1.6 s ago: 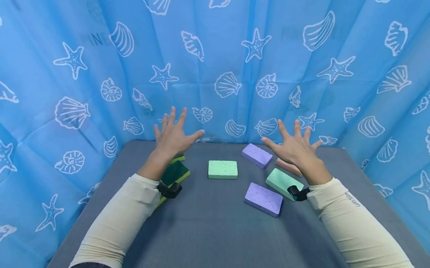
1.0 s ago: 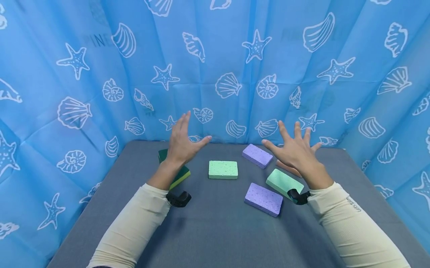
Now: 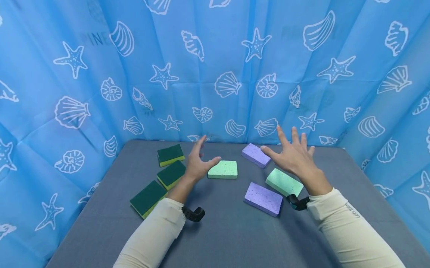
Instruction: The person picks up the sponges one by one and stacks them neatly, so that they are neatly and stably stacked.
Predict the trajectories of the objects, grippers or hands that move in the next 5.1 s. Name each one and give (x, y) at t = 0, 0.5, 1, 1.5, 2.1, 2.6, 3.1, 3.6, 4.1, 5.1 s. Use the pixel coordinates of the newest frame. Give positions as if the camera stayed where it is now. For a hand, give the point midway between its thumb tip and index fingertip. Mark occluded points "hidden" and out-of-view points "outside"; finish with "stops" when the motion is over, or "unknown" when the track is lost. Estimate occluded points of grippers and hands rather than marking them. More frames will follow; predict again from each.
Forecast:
purple sponge: (263, 199) (263, 199) (263, 199) (263, 199) (263, 199) (263, 199) (263, 199) (263, 199) (262, 199) (265, 177)
left hand: (217, 146) (218, 153) (219, 160) (218, 164) (218, 167) unknown

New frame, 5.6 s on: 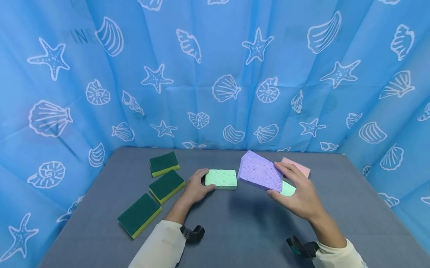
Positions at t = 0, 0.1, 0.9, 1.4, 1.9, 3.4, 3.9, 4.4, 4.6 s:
purple sponge: (260, 173) (258, 171) (239, 162) (230, 164) (227, 166) (223, 173) stops
right hand: (276, 179) (274, 177) (253, 165) (244, 165) (240, 167) (236, 173) stops

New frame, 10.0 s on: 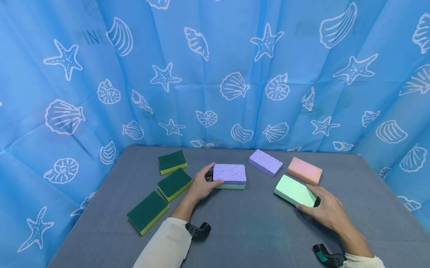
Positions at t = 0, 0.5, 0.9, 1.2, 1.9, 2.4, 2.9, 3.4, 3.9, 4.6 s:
light green sponge: (296, 192) (294, 188) (290, 185) (286, 182) (272, 175) (263, 170) (253, 164) (245, 162) (238, 161) (232, 165)
right hand: (307, 195) (304, 190) (301, 187) (297, 184) (284, 177) (273, 172) (264, 166) (255, 164) (247, 162) (243, 165)

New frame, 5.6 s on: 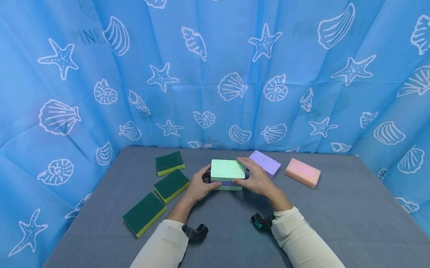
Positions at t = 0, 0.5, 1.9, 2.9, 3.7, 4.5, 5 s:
right hand: (239, 169) (239, 169) (240, 168) (254, 156) (279, 145) (280, 152) (278, 158)

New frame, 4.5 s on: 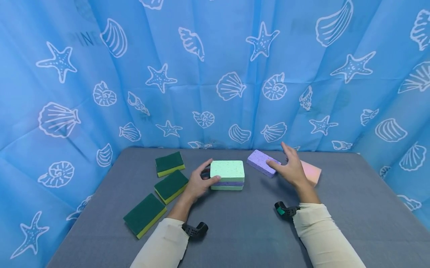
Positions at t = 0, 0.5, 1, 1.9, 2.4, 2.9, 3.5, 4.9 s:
purple sponge: (263, 162) (263, 162) (263, 162) (264, 162) (265, 160) (265, 157) (264, 152) (252, 147)
right hand: (279, 151) (277, 158) (275, 164) (277, 164) (278, 162) (279, 160) (279, 154) (271, 151)

